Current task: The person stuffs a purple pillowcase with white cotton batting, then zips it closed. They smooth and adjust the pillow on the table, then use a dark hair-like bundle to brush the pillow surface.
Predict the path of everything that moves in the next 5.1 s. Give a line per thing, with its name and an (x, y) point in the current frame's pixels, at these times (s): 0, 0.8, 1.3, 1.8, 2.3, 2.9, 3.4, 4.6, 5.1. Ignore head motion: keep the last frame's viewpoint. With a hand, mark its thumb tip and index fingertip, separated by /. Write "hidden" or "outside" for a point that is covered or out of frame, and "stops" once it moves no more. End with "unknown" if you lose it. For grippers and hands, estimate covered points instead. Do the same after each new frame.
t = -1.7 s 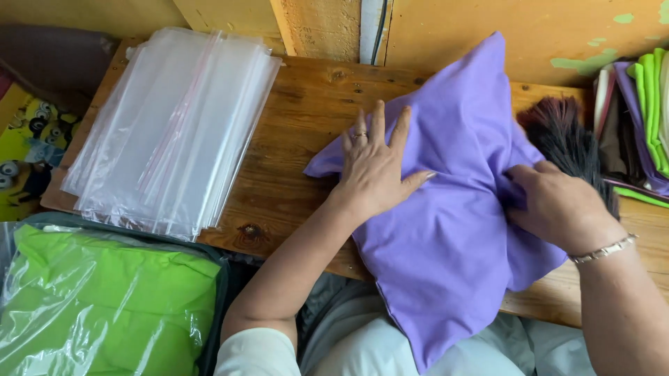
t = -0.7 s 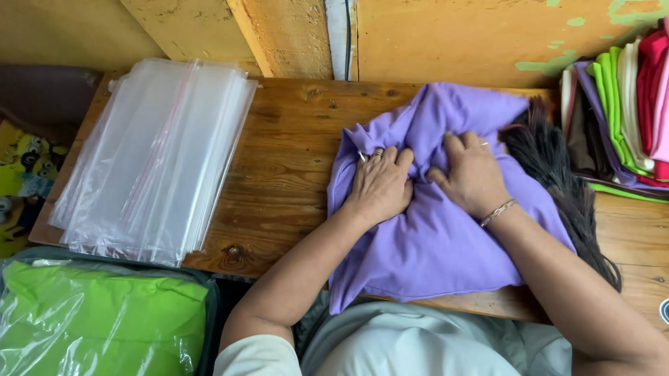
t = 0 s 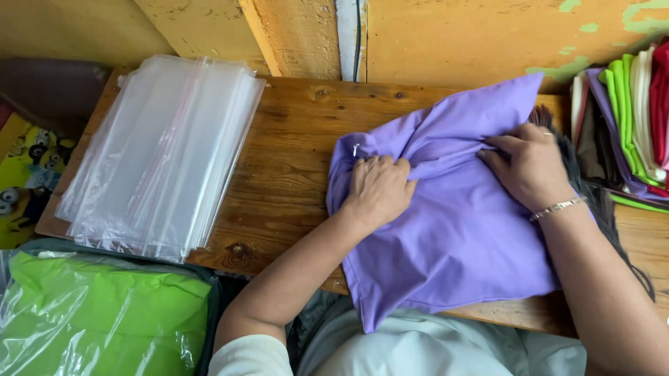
purple pillow: (450, 204) (444, 218) (452, 225) (446, 218) (435, 210) (429, 213) (431, 215) (460, 227) (463, 217)
left hand: (412, 180)/(397, 174) (415, 192)/(392, 177) (429, 182)/(425, 170) (397, 167)/(386, 148) (430, 176)/(436, 139) (423, 178)/(424, 133) (418, 176)/(414, 136) (422, 187)/(415, 150) (427, 192)/(425, 163)
right hand: (480, 155)/(485, 138) (509, 154)/(520, 120) (474, 163)/(484, 127) (512, 160)/(538, 102) (467, 179)/(469, 165) (442, 158)/(444, 141) (452, 194)/(468, 146) (465, 188)/(475, 162) (460, 152)/(473, 140)

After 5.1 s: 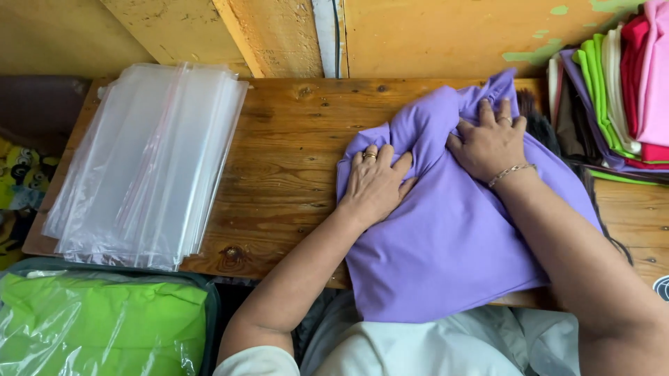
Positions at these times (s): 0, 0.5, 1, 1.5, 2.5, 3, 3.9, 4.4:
purple pillow: (452, 204) (447, 205) (450, 200) (435, 196) (426, 196) (436, 187) (426, 176) (431, 165)
left hand: (415, 181)/(411, 153) (414, 184)/(400, 151) (414, 186)/(400, 130) (378, 164)/(363, 149) (407, 186)/(395, 138) (392, 172)/(369, 138) (394, 193)/(370, 163) (409, 232)/(409, 198)
right hand: (444, 140)/(456, 127) (461, 129)/(472, 118) (428, 136)/(431, 116) (457, 172)/(481, 145) (432, 178)/(432, 140) (452, 152)/(457, 120) (477, 229)/(488, 169) (456, 248)/(441, 215)

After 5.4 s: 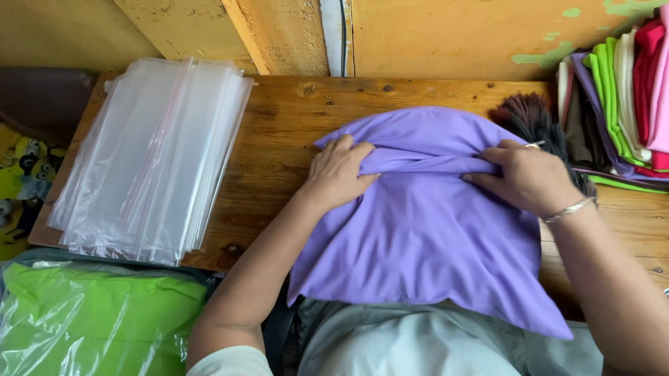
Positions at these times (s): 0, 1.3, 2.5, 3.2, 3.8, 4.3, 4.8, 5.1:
purple pillow: (426, 209) (427, 203) (425, 192) (432, 180) (431, 185) (430, 204) stops
left hand: (375, 182)/(371, 151) (395, 175)/(399, 170) (408, 193)/(383, 151) (410, 162)/(381, 144) (389, 152)/(361, 133) (357, 193)/(365, 191) (419, 179)/(410, 128) (407, 175)/(406, 158)
right hand: (469, 182)/(475, 162) (441, 172)/(435, 155) (432, 193)/(451, 169) (470, 154)/(492, 138) (483, 169)/(479, 156) (477, 280)/(457, 245) (435, 167)/(444, 131) (434, 166)/(439, 143)

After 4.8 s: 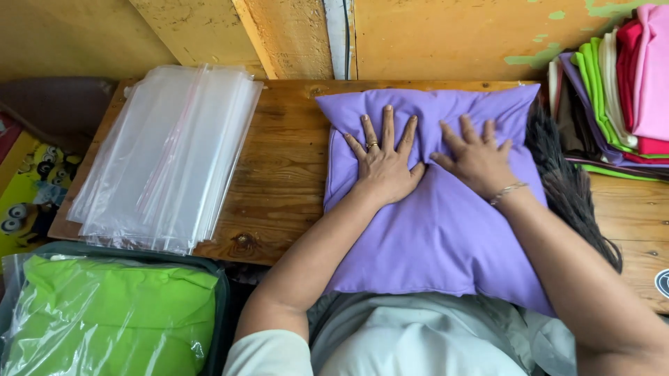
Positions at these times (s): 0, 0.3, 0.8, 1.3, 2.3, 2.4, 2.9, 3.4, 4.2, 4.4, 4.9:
left hand: (421, 167)/(411, 119) (409, 165)/(408, 149) (415, 160)/(409, 117) (420, 161)/(413, 112) (380, 182)/(347, 152) (393, 181)/(354, 140) (415, 182)/(414, 141) (446, 212)/(430, 166) (425, 160)/(411, 147) (419, 157)/(408, 128) (420, 145)/(407, 124)
right hand: (436, 157)/(443, 124) (435, 157)/(439, 137) (469, 126)/(480, 108) (443, 146)/(443, 130) (507, 157)/(499, 127) (462, 174)/(473, 133) (446, 157)/(459, 143) (462, 175)/(455, 144) (493, 93)/(498, 99) (446, 148)/(446, 135) (445, 139)/(453, 128)

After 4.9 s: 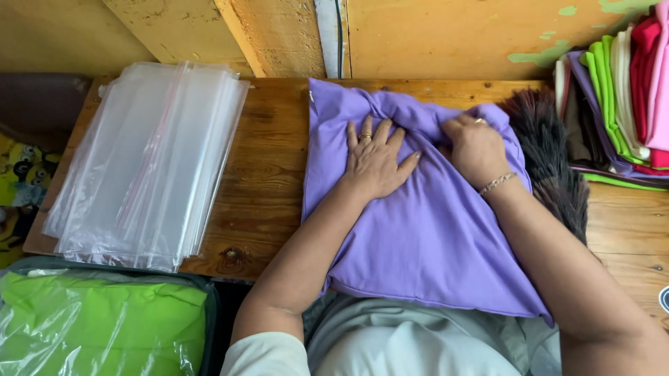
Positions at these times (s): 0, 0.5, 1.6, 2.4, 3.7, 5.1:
purple pillow: (420, 198) (419, 201) (426, 184) (431, 189) (422, 180) (437, 214)
left hand: (418, 158)/(404, 132) (404, 146)/(375, 114) (409, 201)/(402, 164) (383, 213)/(369, 191) (407, 135)/(389, 105) (392, 201)/(373, 165)
right hand: (444, 147)/(452, 136) (462, 132)/(472, 118) (429, 230)/(433, 187) (479, 230)/(475, 191) (452, 140)/(468, 110) (483, 223)/(489, 171)

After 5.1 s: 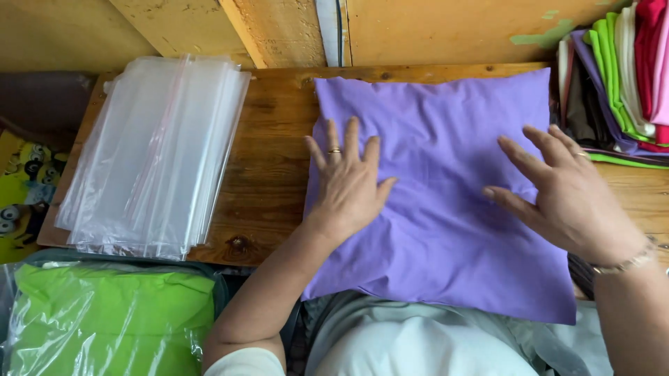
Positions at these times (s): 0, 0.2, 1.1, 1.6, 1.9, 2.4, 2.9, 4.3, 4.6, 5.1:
purple pillow: (439, 193) (431, 188) (419, 187) (424, 196) (426, 178) (429, 176) (439, 174) (429, 183) (443, 153) (421, 175)
left hand: (393, 182)/(373, 147) (425, 189)/(408, 137) (314, 202)/(333, 202) (413, 140)/(394, 107) (389, 133)/(371, 102) (403, 182)/(391, 137) (396, 181)/(400, 158) (404, 233)/(423, 221) (334, 174)/(338, 179) (390, 147)/(383, 116)
right hand: (485, 200)/(490, 147) (431, 191)/(441, 143) (502, 201)/(533, 189) (421, 177)/(431, 141) (431, 157)/(440, 112) (431, 241)/(430, 181) (436, 220)/(441, 171) (442, 133)/(453, 93) (510, 119)/(546, 96) (419, 194)/(422, 155)

